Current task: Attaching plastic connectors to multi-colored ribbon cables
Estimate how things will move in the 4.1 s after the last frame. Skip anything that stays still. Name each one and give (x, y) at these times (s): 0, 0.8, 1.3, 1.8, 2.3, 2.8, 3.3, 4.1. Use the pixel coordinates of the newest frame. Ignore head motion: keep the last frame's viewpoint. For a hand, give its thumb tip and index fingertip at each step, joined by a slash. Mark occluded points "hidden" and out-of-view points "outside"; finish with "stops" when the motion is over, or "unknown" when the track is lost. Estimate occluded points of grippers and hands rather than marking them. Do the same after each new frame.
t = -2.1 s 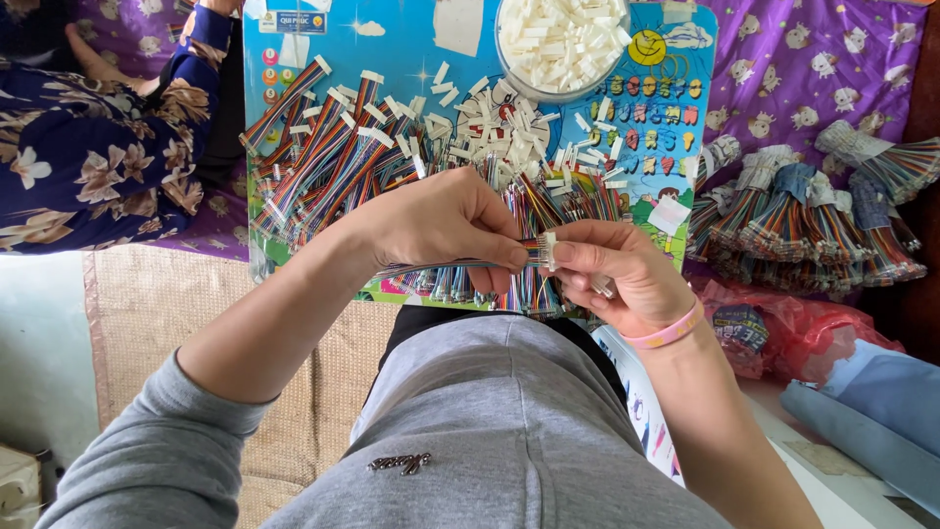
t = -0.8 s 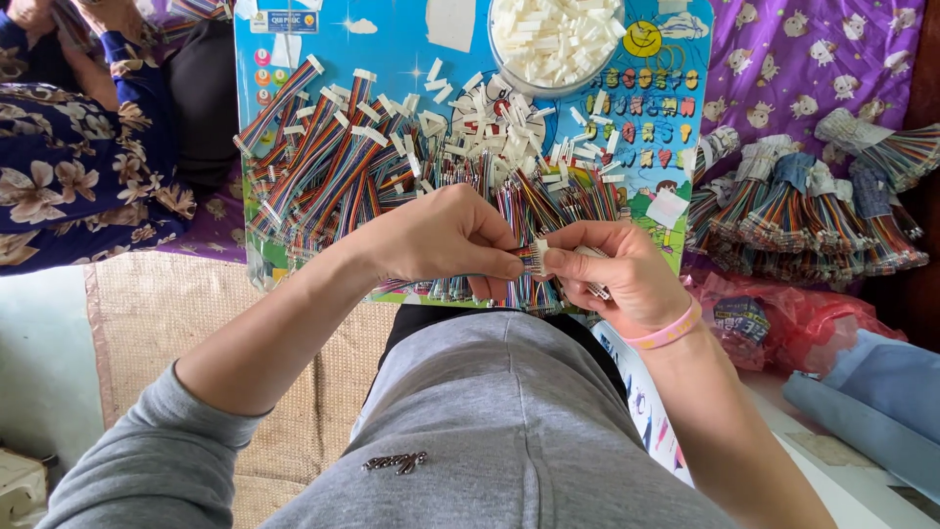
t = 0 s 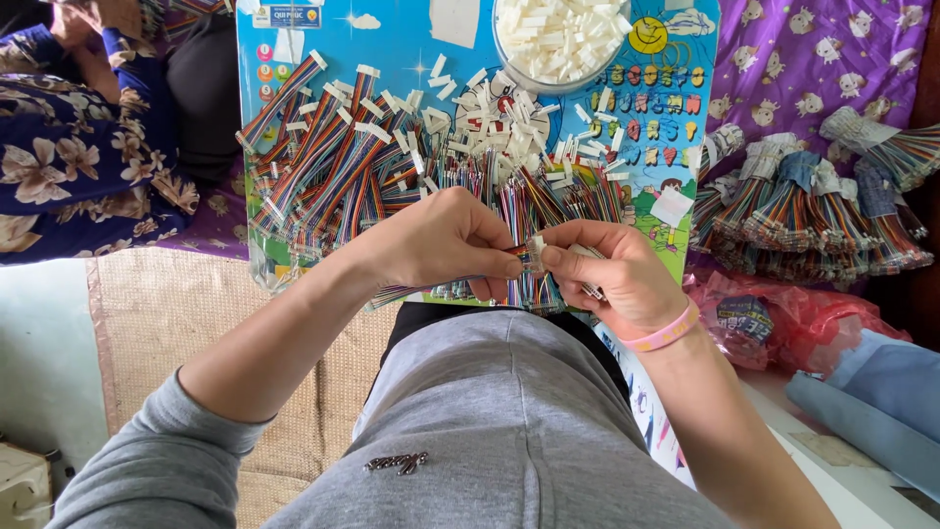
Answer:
white plastic connector: (538, 253) (537, 261) (538, 258) (538, 269) (543, 272) (536, 266) stops
small handful of white connectors: (592, 288) (589, 269) (589, 266) (592, 277) stops
left hand: (515, 270)/(517, 282) (512, 274)/(511, 289) (514, 277)/(515, 291) (514, 284)/(516, 297) (524, 291)/(526, 303) (517, 289)/(523, 297) (521, 287)/(525, 291) (518, 283)/(530, 290)
right hand: (545, 259)/(539, 248) (540, 266)/(538, 259) (544, 266)/(543, 257) (545, 272)/(540, 266) (552, 277)/(545, 271) (539, 272)/(536, 262) (541, 269)/(537, 261) (538, 276)/(536, 268)

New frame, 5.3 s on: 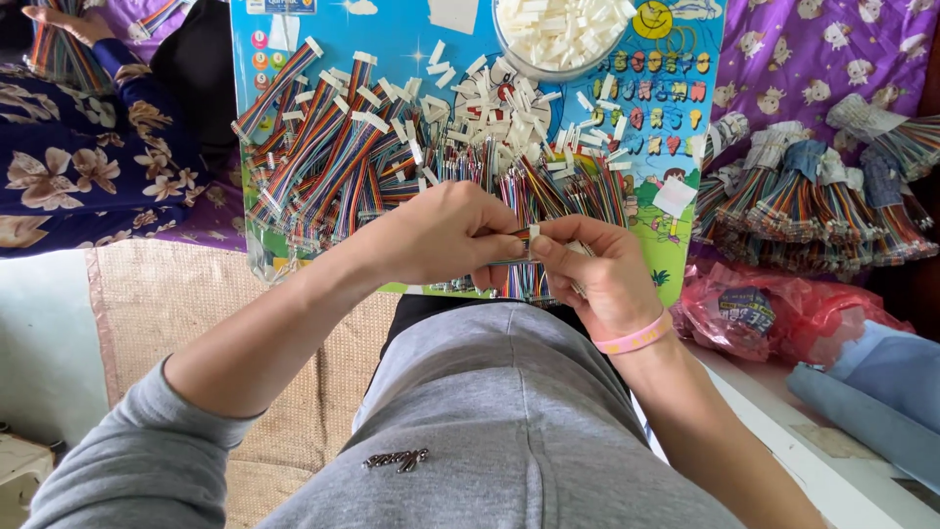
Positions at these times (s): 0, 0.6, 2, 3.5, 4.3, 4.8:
multi-colored ribbon cable: (452, 250) (453, 248) (478, 214) (493, 208) (483, 216) (484, 208)
white plastic connector: (533, 237) (532, 238) (571, 218) (579, 215) (574, 219) (562, 212)
small handful of white connectors: (577, 253) (575, 252) (606, 267) stops
left hand: (520, 248)/(511, 277) (514, 246)/(507, 274) (543, 232)/(524, 238) (536, 242)/(540, 240) (536, 234)/(519, 242) (532, 222)/(528, 229)
right hand: (537, 245)/(535, 238) (533, 248)/(531, 241) (570, 224)/(557, 222) (577, 218)/(567, 209) (570, 224)/(564, 217) (564, 215)/(552, 211)

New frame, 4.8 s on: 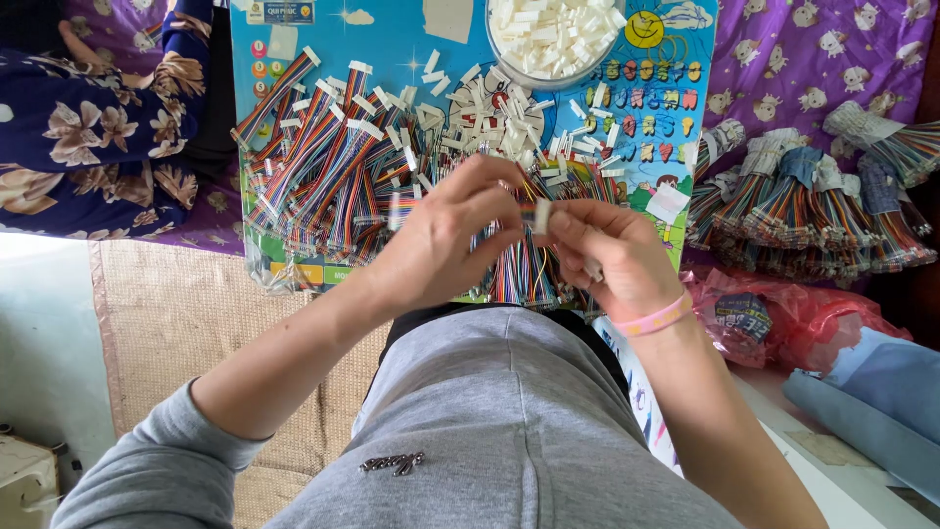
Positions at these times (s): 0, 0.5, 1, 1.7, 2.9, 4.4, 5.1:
multi-colored ribbon cable: (464, 213) (337, 160) stops
white plastic connector: (542, 217) (347, 92) stops
multi-colored ribbon cable: hidden (613, 238) (592, 203) (532, 160) (520, 260) (464, 244) (446, 259)
small handful of white connectors: (592, 269) (620, 286) (646, 302) hidden (616, 274) (561, 264) (574, 266)
left hand: (520, 227)/(515, 234) (383, 134)/(371, 102) (541, 237)/(542, 244) (556, 202)/(569, 224) (545, 194)/(548, 211) (514, 233)/(524, 238) (504, 253)/(512, 260)
right hand: (552, 221)/(541, 216) (597, 292)/(641, 295) (613, 247)/(607, 249) (543, 249)/(549, 262) (585, 198)/(574, 240) (528, 220)/(520, 210) (545, 236)/(527, 222)

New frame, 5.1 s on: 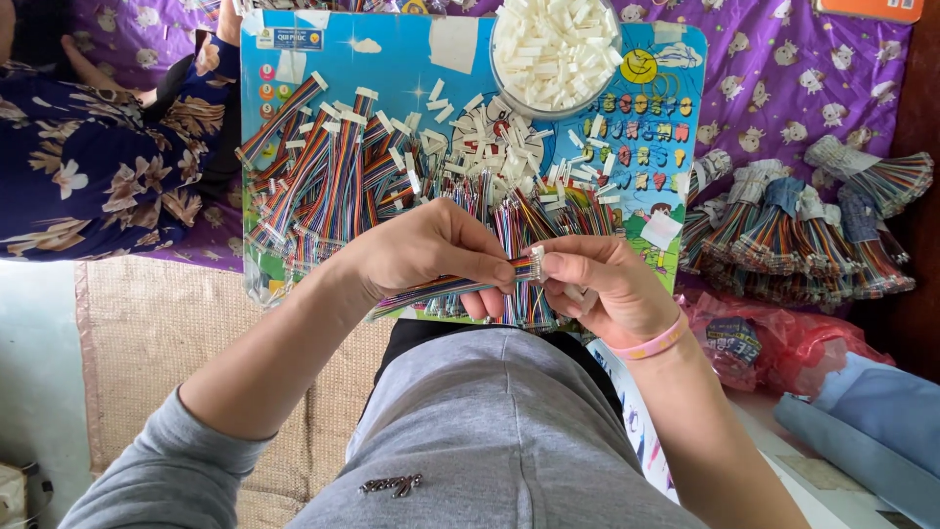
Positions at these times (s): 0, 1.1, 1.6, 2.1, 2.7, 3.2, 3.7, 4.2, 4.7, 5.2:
multi-colored ribbon cable: (452, 284) (445, 283) (447, 274) (441, 277) (443, 280) (446, 272) (443, 267) (440, 268) (446, 246) (390, 177)
white plastic connector: (539, 263) (539, 269) (536, 269) (524, 273) (525, 273) (530, 269) (526, 259) (523, 262) (534, 252) (454, 159)
small handful of white connectors: (577, 292) (583, 301) (591, 306) (574, 282) (572, 283) (573, 283) (567, 309) (561, 311) (571, 303) (608, 280)
left hand: (512, 279)/(519, 287) (510, 289)/(511, 290) (505, 277)/(506, 284) (503, 285)/(506, 296) (495, 267)/(505, 283) (504, 268)/(497, 291) (500, 262)/(486, 278) (503, 264)/(493, 276) (512, 260)/(490, 261) (443, 166)/(442, 170)
right hand: (549, 263)/(531, 248) (548, 275)/(538, 264) (537, 275)/(531, 264) (525, 280)/(523, 271) (523, 281)/(522, 273) (526, 277)/(525, 273) (521, 267)/(521, 259) (516, 269)/(515, 263) (539, 257)/(531, 256) (582, 224)/(572, 244)

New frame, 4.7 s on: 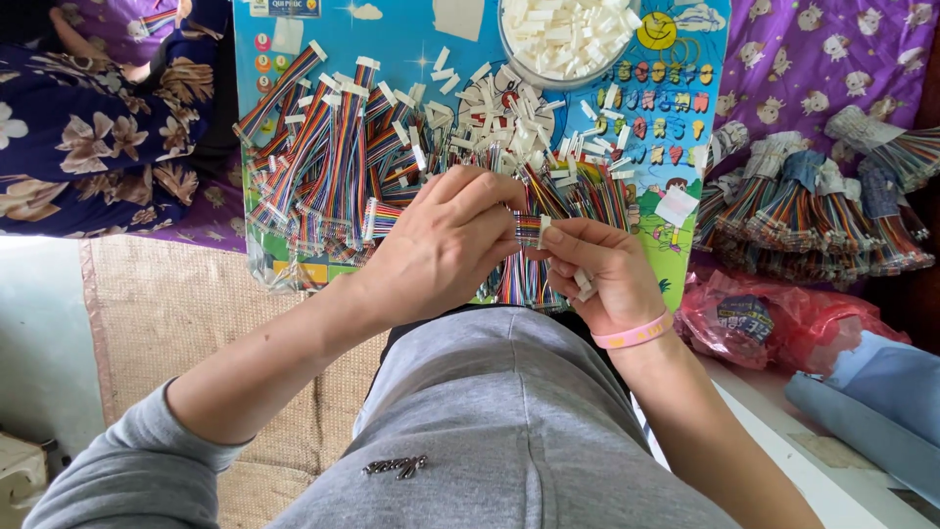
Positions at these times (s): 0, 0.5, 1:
multi-colored ribbon cable: (452, 225) (393, 153) (418, 124)
white plastic connector: (543, 231) (459, 133) (454, 75)
small handful of white connectors: (583, 284) (622, 260) hidden
left hand: (524, 239)/(501, 241) (450, 140)/(449, 145) (532, 272)/(509, 251)
right hand: (550, 236)/(542, 235) (596, 201)/(584, 223) (575, 259)/(614, 251)

